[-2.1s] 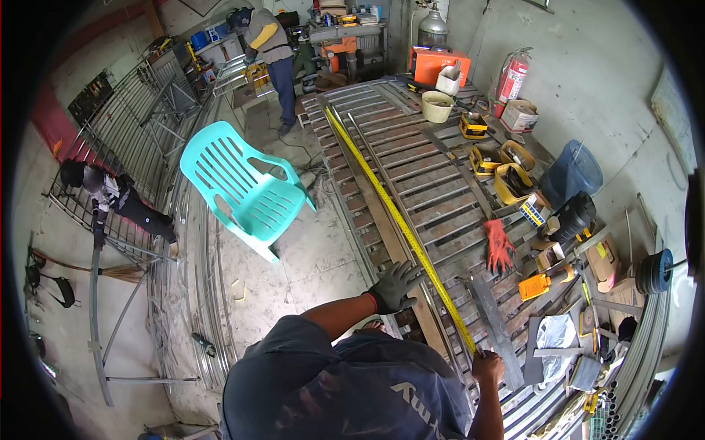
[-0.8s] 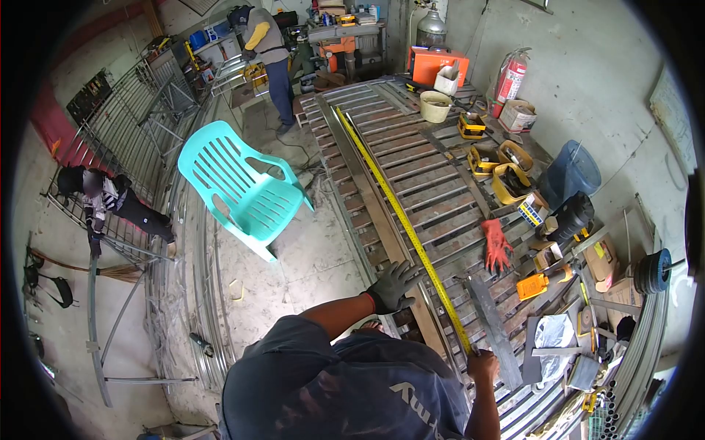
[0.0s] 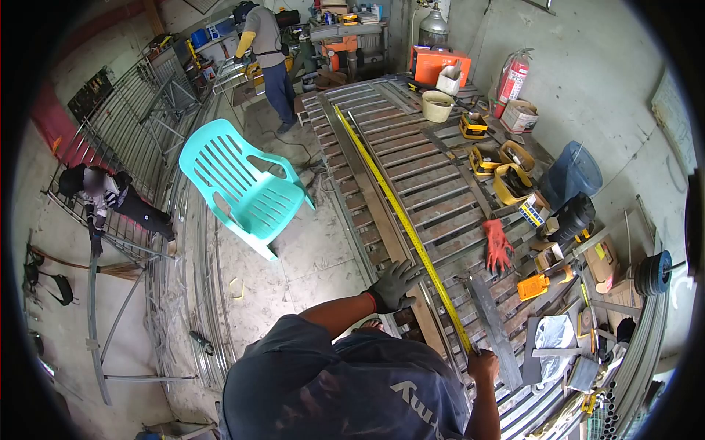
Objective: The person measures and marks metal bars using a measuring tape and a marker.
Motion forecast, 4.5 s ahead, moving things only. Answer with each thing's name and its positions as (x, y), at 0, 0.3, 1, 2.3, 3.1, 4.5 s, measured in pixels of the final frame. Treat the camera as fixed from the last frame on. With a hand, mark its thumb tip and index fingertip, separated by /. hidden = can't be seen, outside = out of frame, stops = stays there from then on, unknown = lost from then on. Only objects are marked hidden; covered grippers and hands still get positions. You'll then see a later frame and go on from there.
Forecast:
yellow tape measure: (475, 354) (475, 354) (475, 366) (493, 432) (489, 436) outside
right hand: (472, 350)/(476, 357) (473, 352)/(476, 357) (472, 362)/(476, 367) (489, 431)/(487, 431) (485, 437)/(482, 437) outside

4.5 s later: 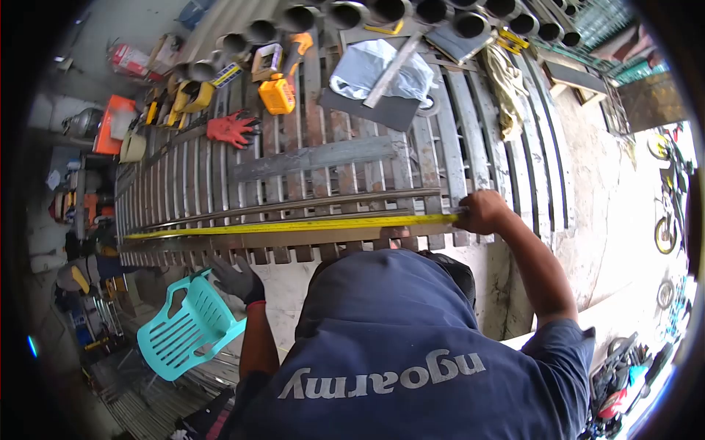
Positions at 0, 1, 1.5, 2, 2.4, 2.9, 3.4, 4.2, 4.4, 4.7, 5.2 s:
yellow tape measure: (465, 216) (443, 198) (452, 200) (457, 216) (460, 202) (441, 154) (455, 165) stops
white marker pen: hidden hidden hidden hidden hidden hidden hidden (236, 365) (234, 379) (250, 415) outside
left hand: (238, 257)/(214, 255) (311, 299)/(307, 297) (308, 296)/(306, 292) (315, 295)/(317, 294) (316, 299)/(315, 302) (306, 328)/(307, 333) (281, 322)/(283, 312) (246, 399)/(216, 373) (257, 400)/(219, 374) (268, 422)/(224, 413) outside
right hand: (456, 224)/(466, 215) (436, 221)/(439, 183) (443, 221)/(450, 201) (444, 238)/(446, 195) (452, 224)/(454, 169) (429, 156)/(447, 139) (357, 208)/(363, 192) (228, 375)/(222, 350) (225, 389)/(214, 364) (241, 422)/(220, 394) outside

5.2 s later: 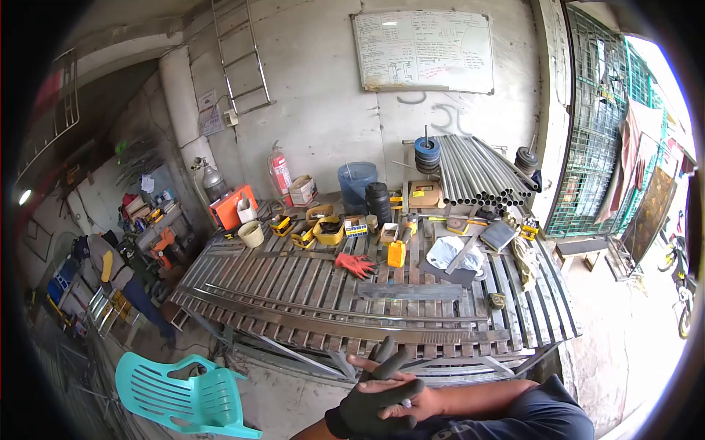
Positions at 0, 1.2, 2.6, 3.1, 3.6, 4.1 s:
white marker pen: (407, 404) (404, 358) (402, 387) (402, 398) (393, 339) (384, 391)
left hand: (409, 423)/(416, 384) (325, 379)/(351, 345) (338, 371)/(378, 344) (360, 388)/(392, 358) (371, 384)/(350, 342) (384, 392)/(379, 393)
right hand: (383, 417)/(359, 389) (375, 370)/(379, 374) (398, 389)/(378, 377) (402, 397)/(382, 392) (404, 356)/(392, 337) (398, 384)/(393, 380)

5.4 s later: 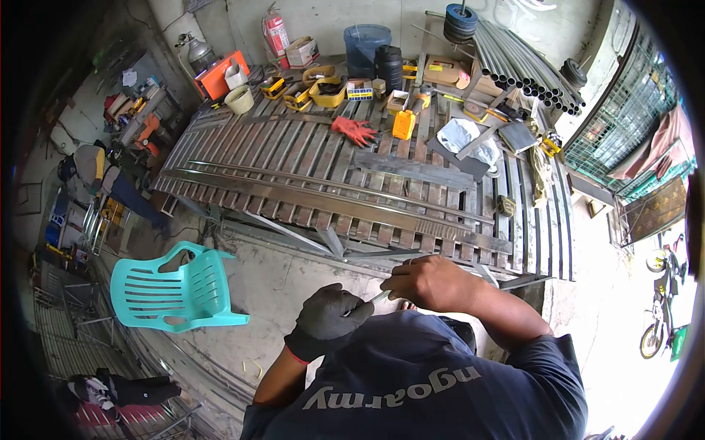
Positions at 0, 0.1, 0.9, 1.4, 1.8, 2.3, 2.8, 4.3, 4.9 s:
white marker pen: (377, 299) (376, 299) (374, 295) (360, 291) (322, 302) (287, 287) (270, 220) (228, 154) (222, 160)
left hand: (369, 309)/(358, 312) (368, 309)/(359, 312) (365, 305)/(356, 307) (353, 302)/(348, 293) (319, 312)/(314, 302) (287, 294)/(286, 287) (269, 220)/(266, 223) (221, 156)/(219, 150) (218, 165)/(217, 155)
right hand: (402, 295)/(388, 286) (402, 294)/(388, 286) (401, 289)/(386, 281) (391, 284)/(381, 274) (349, 295)/(342, 285) (310, 280)/(302, 271) (290, 214)/(280, 213) (229, 160)/(233, 153) (224, 167)/(226, 158)

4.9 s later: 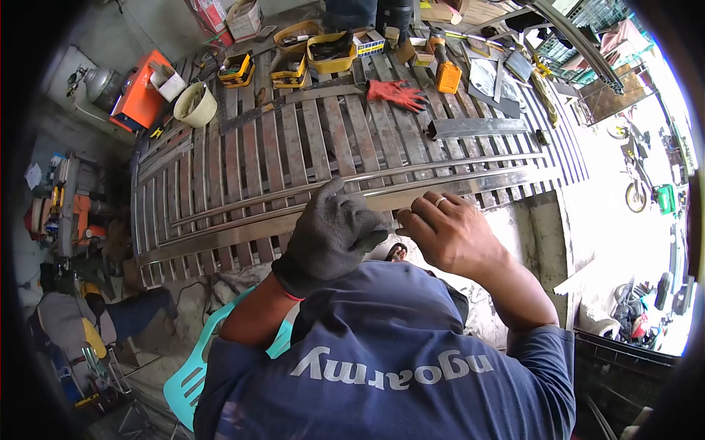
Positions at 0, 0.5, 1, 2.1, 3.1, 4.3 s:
white marker pen: (394, 224) (423, 206) (475, 233) (459, 210) (457, 208) (404, 145)
left hand: (377, 233)/(378, 220) (372, 205)/(367, 165) (315, 192)/(314, 177) (318, 192)/(314, 185) (312, 187)/(307, 180) (289, 200)/(283, 185)
right hand: (415, 234)/(408, 219) (430, 215)/(432, 208) (477, 241)/(480, 240) (465, 218)/(468, 216) (462, 215)/(465, 216) (407, 152)/(404, 147)

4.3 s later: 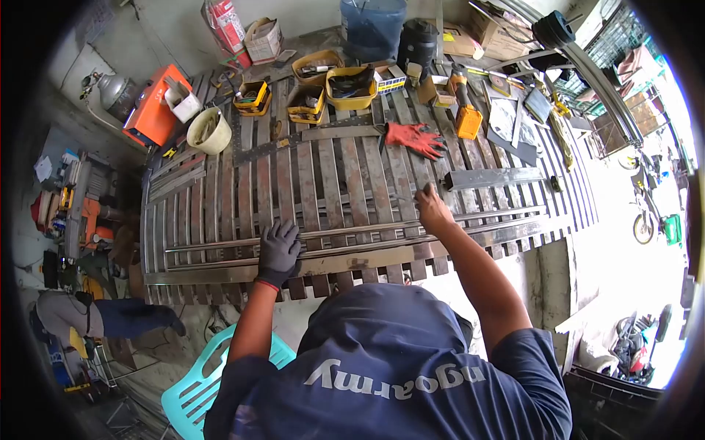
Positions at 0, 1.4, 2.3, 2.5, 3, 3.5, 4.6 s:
white marker pen: (420, 198) (367, 189) (367, 189) (367, 189) (367, 189) hidden hidden
left hand: (300, 247)/(296, 231) (286, 373)/(283, 374) (230, 380)/(232, 378) (217, 377)/(220, 377) (104, 262)/(91, 253) (94, 134)/(93, 129) (124, 154)/(117, 141)
right hand: (422, 206)/(419, 200) (327, 227)/(316, 207) (252, 262)/(243, 243) (246, 256)/(237, 236) (187, 225)/(183, 206) (175, 208)/(178, 192) (176, 209)/(179, 192)

